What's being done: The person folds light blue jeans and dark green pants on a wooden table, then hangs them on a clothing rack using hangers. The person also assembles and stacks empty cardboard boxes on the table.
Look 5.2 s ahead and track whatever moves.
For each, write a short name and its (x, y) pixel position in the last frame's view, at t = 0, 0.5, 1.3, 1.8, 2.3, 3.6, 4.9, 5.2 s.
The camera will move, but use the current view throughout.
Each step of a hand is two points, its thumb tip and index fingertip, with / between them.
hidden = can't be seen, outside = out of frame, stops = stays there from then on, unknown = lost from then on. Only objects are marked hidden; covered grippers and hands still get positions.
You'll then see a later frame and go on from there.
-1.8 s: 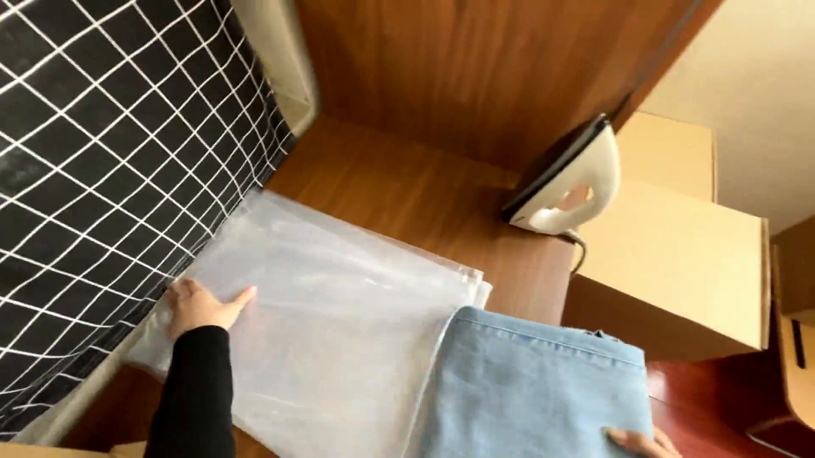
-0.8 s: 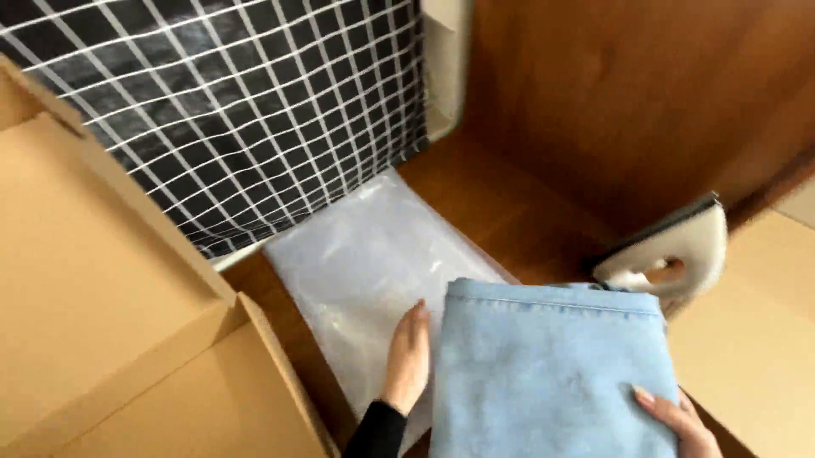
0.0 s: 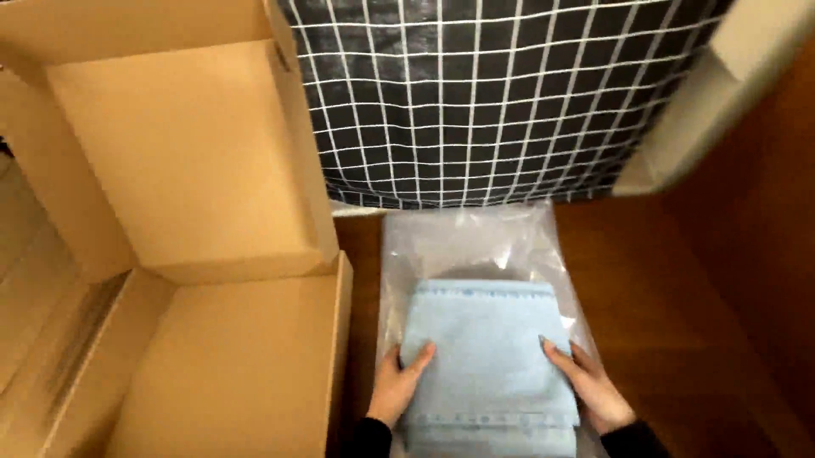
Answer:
light blue jeans: (489, 366) (488, 358) (488, 358) (488, 358) (488, 358) (488, 358) (442, 349) (447, 345)
stack of clear plastic bags: (474, 265) (480, 271) (479, 278) (481, 327) (486, 343) (483, 342) (501, 345) (501, 345)
left hand: (432, 346)/(418, 344) (475, 279)/(454, 244) (407, 259)/(396, 236) (383, 403)/(379, 362) outside outside (414, 438)/(391, 417) (399, 437)/(404, 426)
right hand: (544, 342)/(541, 339) (504, 255)/(499, 226) (552, 260)/(545, 236) (599, 405)/(579, 375) outside outside (508, 401)/(490, 378) (473, 389)/(469, 362)

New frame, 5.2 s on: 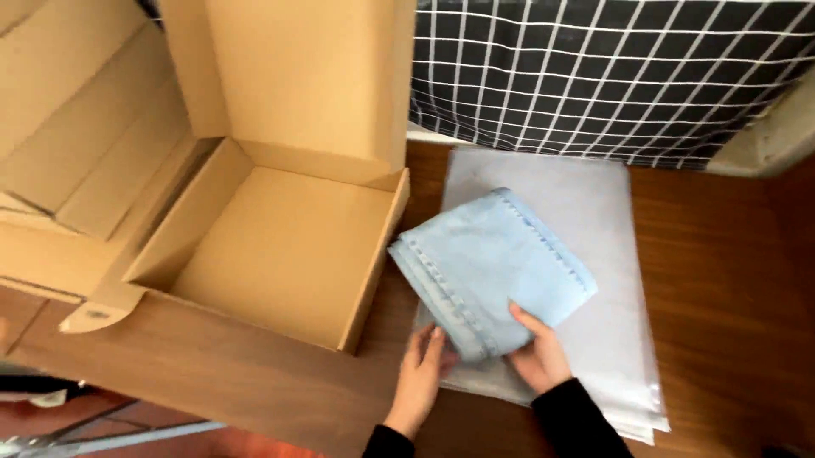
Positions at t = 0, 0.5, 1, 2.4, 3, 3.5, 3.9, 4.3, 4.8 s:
light blue jeans: (492, 272) (492, 335) outside hidden hidden hidden hidden hidden hidden
left hand: (435, 333)/(438, 329) (305, 396)/(366, 367) outside unknown
right hand: (512, 308)/(511, 289) (562, 377)/(544, 370) outside unknown

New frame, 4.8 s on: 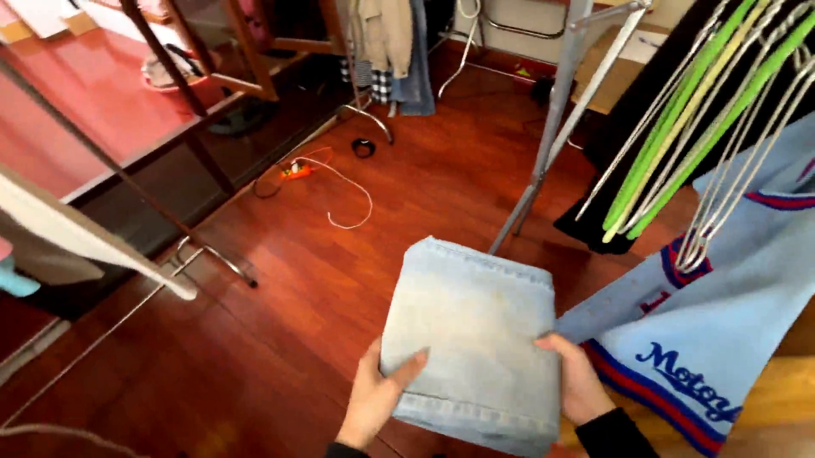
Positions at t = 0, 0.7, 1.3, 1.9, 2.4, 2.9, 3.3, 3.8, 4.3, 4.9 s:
light blue jeans: (471, 341) (470, 367) (463, 317) (482, 359) (449, 296) (471, 334) (471, 347) (523, 352) (519, 366) (487, 364)
white wire hanger: hidden hidden hidden hidden hidden hidden (755, 152) (755, 152) (766, 144) (753, 322)
left hand: (425, 353)/(416, 334) (413, 370)/(395, 350) (410, 358)/(408, 327) (427, 406)/(397, 362) (391, 324)/(420, 330) (443, 337)/(448, 358) (361, 297)/(344, 282) (434, 275)/(422, 259) (454, 289)/(446, 272) (457, 289)/(460, 282)
right hand: (536, 342)/(515, 330) (519, 375)/(505, 366) (528, 361)/(501, 358) (525, 380)/(511, 358) (485, 386)/(492, 346) (467, 377)/(481, 325) (632, 319)/(622, 321) (722, 240)/(724, 223) (743, 165)/(732, 165) (710, 328)/(716, 317)

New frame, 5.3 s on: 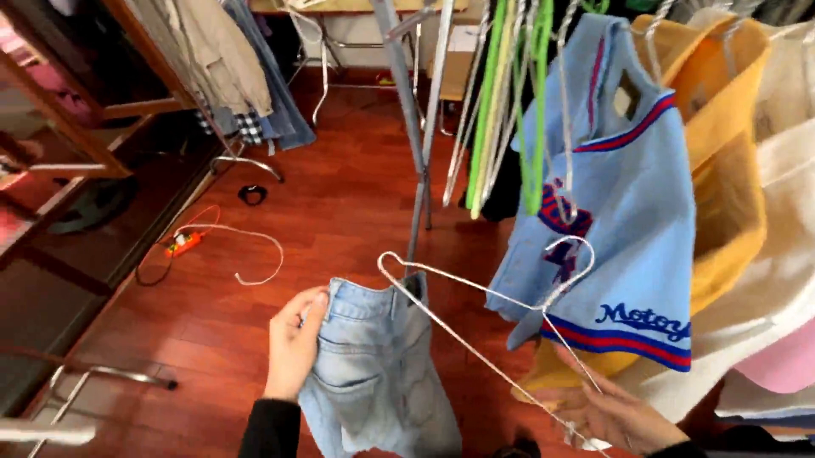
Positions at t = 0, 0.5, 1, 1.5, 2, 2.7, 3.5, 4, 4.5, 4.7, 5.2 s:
light blue jeans: (376, 375) (342, 412) (342, 450) outside outside outside (291, 447) (454, 370) (546, 332) (559, 293) (607, 240)
white wire hanger: (522, 337) (441, 354) (480, 383) (364, 372) (273, 399) (229, 397) (273, 383) (495, 357) (571, 305) (596, 250) (657, 148)
left hand: (323, 298)/(333, 294) (279, 324)/(300, 313) (254, 380)/(294, 360) outside outside outside outside (345, 300)/(381, 307) (528, 269)/(525, 260) (544, 271)/(537, 262) (569, 267)/(552, 246)
right hand: (581, 389)/(557, 347) (519, 373)/(485, 351) (415, 341)/(392, 298) (414, 315)/(415, 306) (455, 350)/(458, 351) (445, 340)/(445, 343) (410, 361)/(387, 306) (575, 386)/(571, 398) (607, 370)/(582, 366) (607, 306)/(584, 296) (678, 103)/(634, 102)

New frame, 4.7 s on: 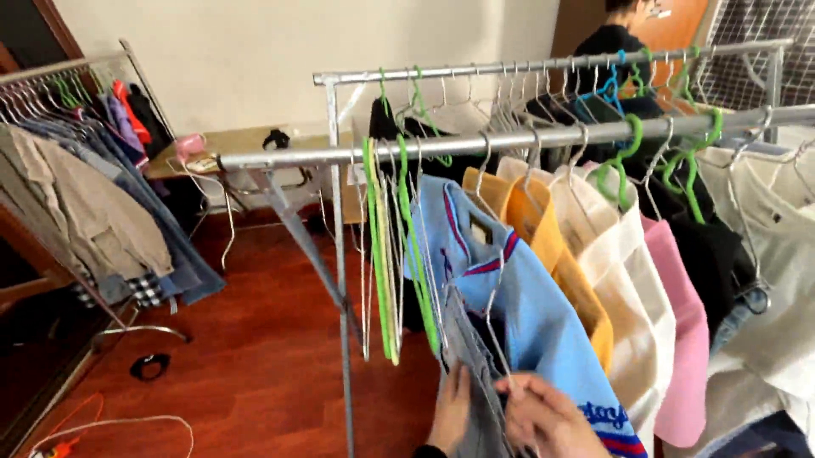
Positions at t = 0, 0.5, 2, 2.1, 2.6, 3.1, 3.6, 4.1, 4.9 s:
light blue jeans: (481, 388) (496, 332) (457, 305) (457, 305) hidden hidden hidden hidden hidden
white wire hanger: (490, 343) (492, 263) (454, 244) (454, 244) hidden hidden hidden hidden hidden
left hand: (464, 369)/(459, 360) (480, 361)/(463, 344) (594, 404)/(592, 397) (649, 404)/(648, 397) outside outside outside outside outside
right hand: (515, 391)/(496, 387) (494, 230)/(470, 232) outside outside outside outside outside outside outside

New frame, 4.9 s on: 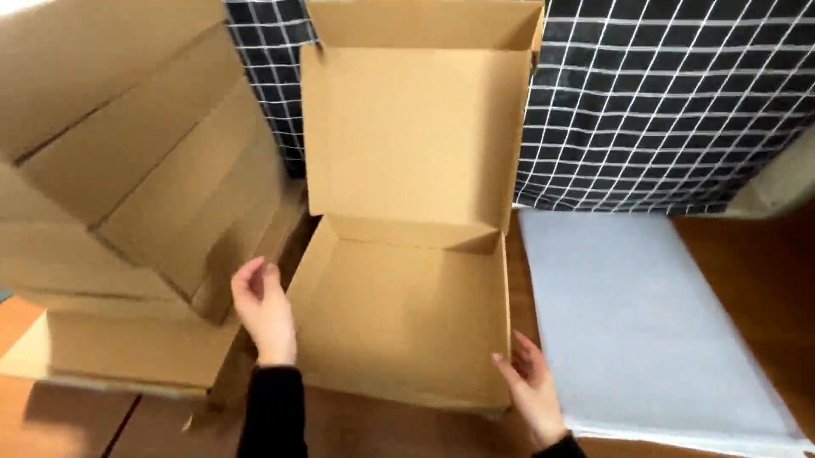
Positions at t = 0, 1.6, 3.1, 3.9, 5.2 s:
cardboard mailer box with hinged lid: (405, 286) (412, 299) (413, 290) (387, 243) (405, 328)
left hand: (268, 269)/(260, 261) (264, 385)/(293, 367) (214, 352)/(236, 340) (222, 256)/(219, 226) (234, 369)/(238, 331)
right hand: (496, 357)/(513, 334) (600, 311)/(556, 308) (594, 286)/(576, 250) (560, 208)/(555, 205) (578, 347)/(564, 340)

